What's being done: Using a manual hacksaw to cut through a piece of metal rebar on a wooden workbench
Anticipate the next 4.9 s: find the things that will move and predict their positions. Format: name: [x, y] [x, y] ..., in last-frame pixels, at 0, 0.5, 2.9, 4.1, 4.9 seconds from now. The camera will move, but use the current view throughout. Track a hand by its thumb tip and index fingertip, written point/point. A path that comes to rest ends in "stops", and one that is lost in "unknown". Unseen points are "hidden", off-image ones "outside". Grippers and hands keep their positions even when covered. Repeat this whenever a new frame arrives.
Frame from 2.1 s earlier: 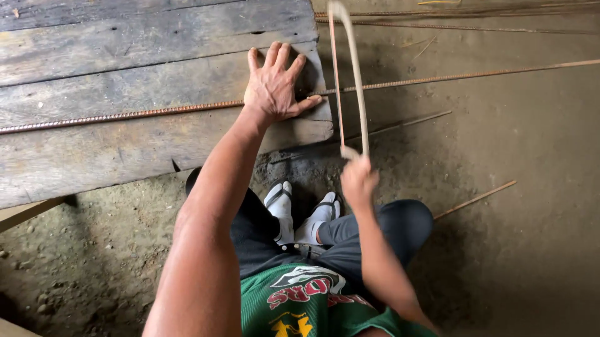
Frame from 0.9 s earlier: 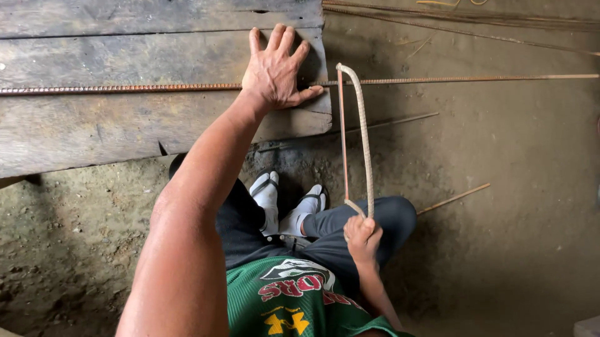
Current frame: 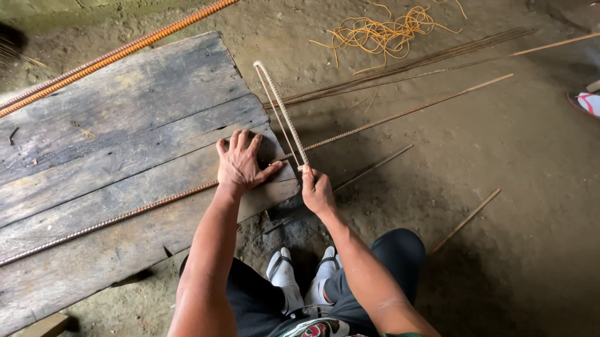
hacksaw with bent rebar frame: [284, 117] [279, 117] [297, 123] [279, 113] [280, 117]
right hand: [306, 164]/[302, 181] [299, 171]/[297, 186] [326, 191]/[326, 184] [308, 162]/[300, 162] [315, 161]/[311, 184]

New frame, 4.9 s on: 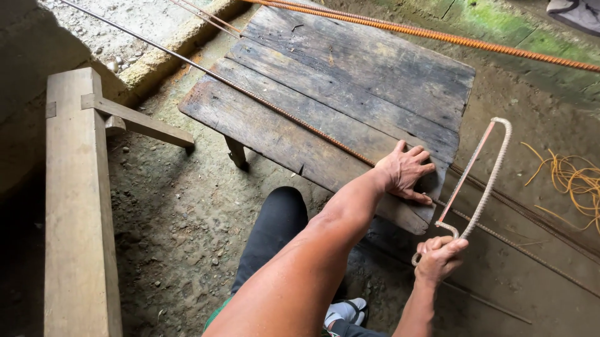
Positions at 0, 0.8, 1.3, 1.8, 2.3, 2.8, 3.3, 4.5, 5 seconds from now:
hacksaw with bent rebar frame: [476, 182] [447, 219] [462, 194] [451, 218] [447, 214] [452, 218] [452, 218] [420, 262] [448, 207]
right hand: [465, 241]/[435, 252] [408, 293]/[415, 286] [436, 258]/[428, 265] [417, 288]/[417, 284] [417, 292]/[417, 287] [415, 293]/[418, 290] [415, 290]/[406, 290] [388, 335]/[381, 336] [419, 260]/[410, 267]

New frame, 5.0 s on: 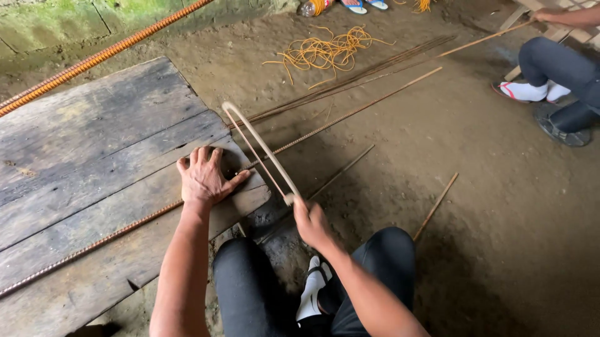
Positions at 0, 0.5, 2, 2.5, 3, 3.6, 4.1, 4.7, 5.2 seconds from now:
hacksaw with bent rebar frame: [261, 155] [247, 128] [249, 124] [282, 160] [294, 188] [259, 137] [293, 193] [269, 158] [285, 185]
left hand: [249, 174]/[221, 152] [247, 174]/[220, 152] [242, 171]/[211, 156] [247, 169]/[216, 154] [247, 172]/[219, 154] [247, 170]/[214, 153] [215, 153]/[200, 153] stops
right hand: [290, 204]/[294, 212] [269, 167]/[270, 179] [298, 181]/[287, 170] [332, 216]/[326, 220] [324, 247]/[328, 244] [308, 190]/[296, 182] [336, 255]/[342, 263] [309, 223]/[306, 212] [321, 244]/[324, 255]

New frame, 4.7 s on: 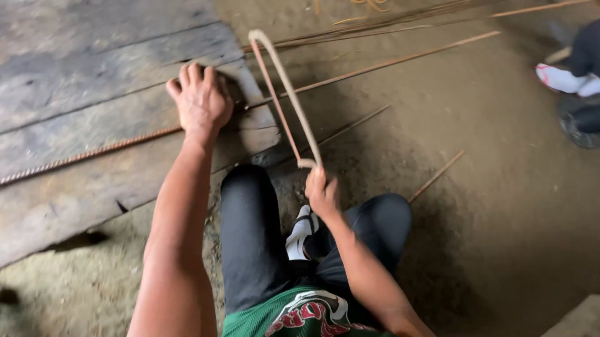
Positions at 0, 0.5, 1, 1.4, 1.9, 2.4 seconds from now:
hacksaw with bent rebar frame: [286, 101] [297, 135] [276, 87] [294, 153] [263, 67] [273, 87]
right hand: [315, 180]/[314, 168] [322, 202]/[322, 213] [295, 146]/[290, 156] [321, 213]/[323, 225] [288, 121]/[283, 139] [292, 150]/[294, 160]

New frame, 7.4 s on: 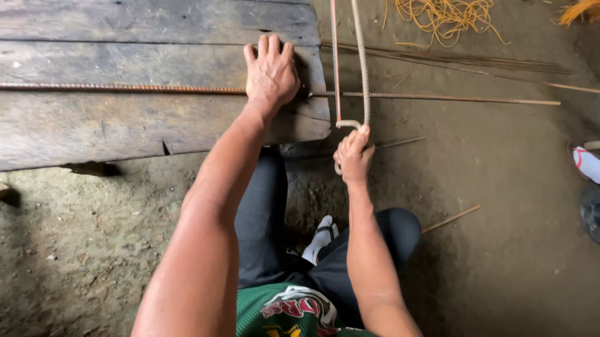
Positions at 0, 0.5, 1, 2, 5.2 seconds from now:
hacksaw with bent rebar frame: [350, 58] [355, 75] [362, 158] [355, 56] [354, 121]
right hand: [366, 146]/[360, 130] [370, 164]/[362, 160] [374, 233]/[366, 245] [375, 132]/[360, 143] [362, 200]/[360, 209]

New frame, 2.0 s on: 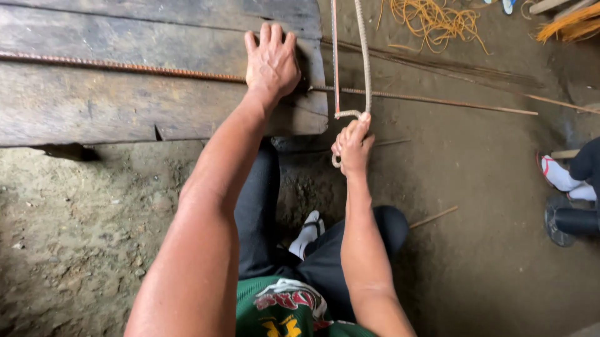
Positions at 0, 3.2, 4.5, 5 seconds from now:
hacksaw with bent rebar frame: [352, 52] [346, 118] [348, 130] [345, 118]
right hand: [366, 130]/[351, 139] [351, 197]/[347, 205] [353, 206]/[350, 210] [349, 200]/[346, 198]

